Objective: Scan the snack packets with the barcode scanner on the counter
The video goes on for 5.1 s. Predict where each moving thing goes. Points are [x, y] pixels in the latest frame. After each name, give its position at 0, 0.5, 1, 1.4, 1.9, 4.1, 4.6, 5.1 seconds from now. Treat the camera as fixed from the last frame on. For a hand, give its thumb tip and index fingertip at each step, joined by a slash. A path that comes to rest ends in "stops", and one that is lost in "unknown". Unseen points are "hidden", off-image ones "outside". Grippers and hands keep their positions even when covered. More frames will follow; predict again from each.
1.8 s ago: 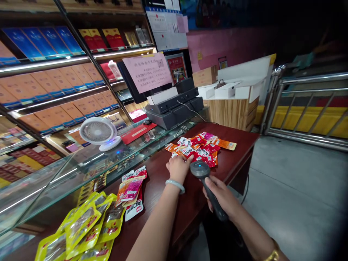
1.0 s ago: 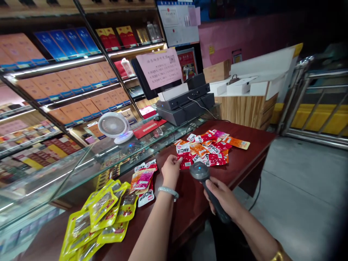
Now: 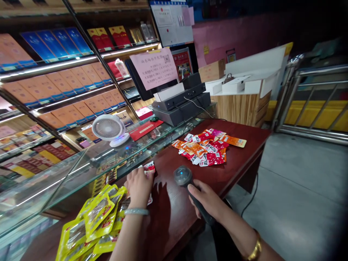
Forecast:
gray handheld barcode scanner: [191, 190] [212, 182] [213, 184] [194, 194] [172, 201] [195, 175] [178, 194] [184, 193]
orange snack packet: [189, 149] [194, 145] [192, 156] [166, 178] [147, 197] hidden hidden hidden
orange snack packet: [179, 145] [179, 145] [179, 145] [179, 145] [179, 145] hidden [156, 172] [151, 175]
left hand: [153, 170]/[147, 171] [196, 147]/[187, 150] [186, 155]/[183, 155] [167, 171]/[164, 173] [156, 185]/[155, 185] unknown
right hand: [189, 185]/[189, 191] [209, 176]/[209, 183] [211, 176]/[210, 183] [190, 187]/[192, 194] [169, 194]/[173, 201] [192, 168]/[193, 175] [176, 185]/[177, 194] [181, 185]/[182, 192]

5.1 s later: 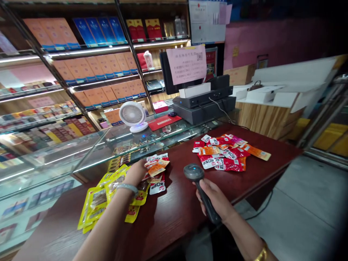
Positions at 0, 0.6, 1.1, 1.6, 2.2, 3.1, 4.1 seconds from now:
gray handheld barcode scanner: [201, 188] [219, 182] [221, 180] [213, 185] [206, 190] [223, 184] [220, 185]
orange snack packet: [166, 165] [160, 167] [160, 167] [160, 167] hidden hidden hidden
orange snack packet: [208, 151] [208, 151] [199, 157] [188, 169] [163, 166] [159, 168] [159, 168]
red and white snack packet: hidden hidden hidden hidden [200, 161] [202, 163] [198, 169]
right hand: [200, 180]/[198, 187] [222, 173]/[211, 177] [225, 173]/[215, 177] [214, 178]/[207, 181] [207, 184]/[203, 189] [226, 177]/[217, 178] [221, 179]/[215, 181]

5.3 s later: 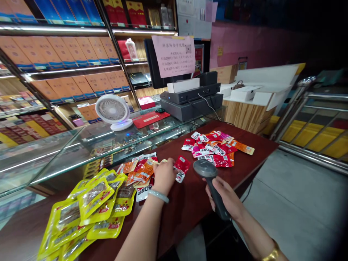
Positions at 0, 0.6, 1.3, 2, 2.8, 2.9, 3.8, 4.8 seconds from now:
gray handheld barcode scanner: [210, 185] [222, 190] [236, 190] [211, 190] [206, 176] [205, 176] [203, 186] [224, 187]
red and white snack packet: [181, 168] [171, 169] [173, 168] [173, 168] hidden hidden hidden hidden
pink snack packet: [200, 150] [200, 150] [194, 156] [184, 174] [168, 183] stops
red and white snack packet: [188, 144] [188, 144] [188, 144] [188, 144] [189, 144] [189, 145] [174, 173] [164, 177]
left hand: [177, 170]/[173, 165] [196, 168]/[191, 162] [192, 159]/[188, 160] [179, 180]/[176, 178] [186, 150]/[180, 147] [188, 147]/[180, 145] [172, 179]/[164, 172] [199, 158]/[193, 157]
right hand: [212, 178]/[206, 182] [223, 182]/[219, 189] [238, 182]/[233, 191] [212, 182]/[208, 190] [208, 167]/[200, 174] [208, 167]/[200, 174] [205, 178]/[198, 184] [227, 179]/[219, 185]

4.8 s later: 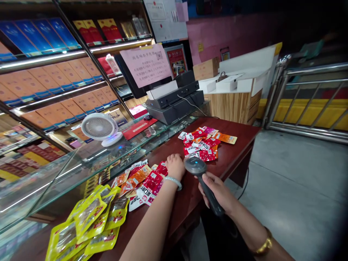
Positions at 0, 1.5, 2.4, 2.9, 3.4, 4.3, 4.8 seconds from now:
gray handheld barcode scanner: [202, 181] [186, 188] [207, 176] [202, 181] [201, 181] [209, 181] [228, 175]
red and white snack packet: hidden hidden [186, 153] [181, 161] [181, 170] [166, 168] [160, 177]
left hand: [185, 158]/[180, 157] [144, 190]/[140, 179] [191, 170]/[191, 157] [184, 166]/[173, 165] [180, 176]/[175, 171] [170, 171]/[163, 163] [206, 160]/[197, 151]
right hand: [202, 174]/[199, 181] [185, 181]/[186, 188] [206, 169]/[205, 177] [201, 174]/[200, 181] [202, 174]/[199, 180] [209, 174]/[207, 181] [228, 168]/[224, 175]

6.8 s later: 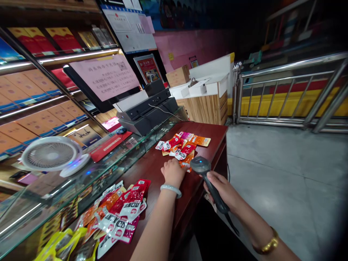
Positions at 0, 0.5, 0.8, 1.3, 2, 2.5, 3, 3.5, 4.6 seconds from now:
gray handheld barcode scanner: [208, 181] [194, 189] [177, 200] [158, 211] [200, 187] [210, 181] [168, 203] [124, 215] [177, 163]
orange snack packet: [186, 161] [167, 182] [160, 191] [116, 208] [111, 215] [111, 215] [111, 215] hidden hidden
red and white snack packet: hidden [197, 163] [197, 163] [197, 163] [197, 163] [187, 167] [159, 178] [117, 203] hidden
left hand: [187, 165]/[177, 164] [165, 190]/[157, 185] [159, 197]/[152, 193] [118, 217]/[108, 219] [184, 174]/[182, 167] [190, 175]/[179, 167] [157, 192]/[146, 185] [113, 212]/[100, 207] [153, 155]/[151, 158]
right hand: [207, 173]/[204, 180] [192, 181]/[190, 188] [175, 191]/[177, 200] [155, 205]/[159, 213] [198, 178]/[197, 185] [209, 171]/[203, 177] [162, 195]/[165, 200] [114, 212]/[126, 215] [171, 156]/[175, 162]

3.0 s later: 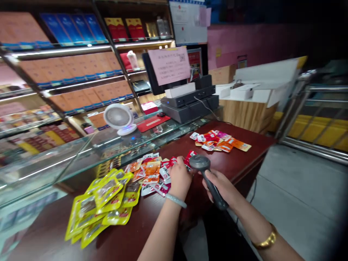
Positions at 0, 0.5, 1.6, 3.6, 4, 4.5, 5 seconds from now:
gray handheld barcode scanner: [207, 178] [170, 172] [216, 152] [209, 152] [198, 159] [166, 180] [151, 193]
red and white snack packet: [189, 160] [154, 165] hidden hidden hidden hidden hidden
red and white snack packet: hidden [201, 137] [195, 138] [174, 165] [174, 165] hidden hidden
red and white snack packet: [196, 136] [196, 136] hidden hidden [175, 145] [146, 166] [131, 179]
left hand: [190, 169]/[182, 160] [154, 169]/[147, 162] [188, 140]/[185, 142] unknown
right hand: [205, 170]/[202, 176] [166, 166]/[169, 173] [213, 145]/[213, 151] [206, 145]/[206, 151] [195, 152]/[195, 158] [160, 174]/[165, 181] [144, 187]/[149, 193]

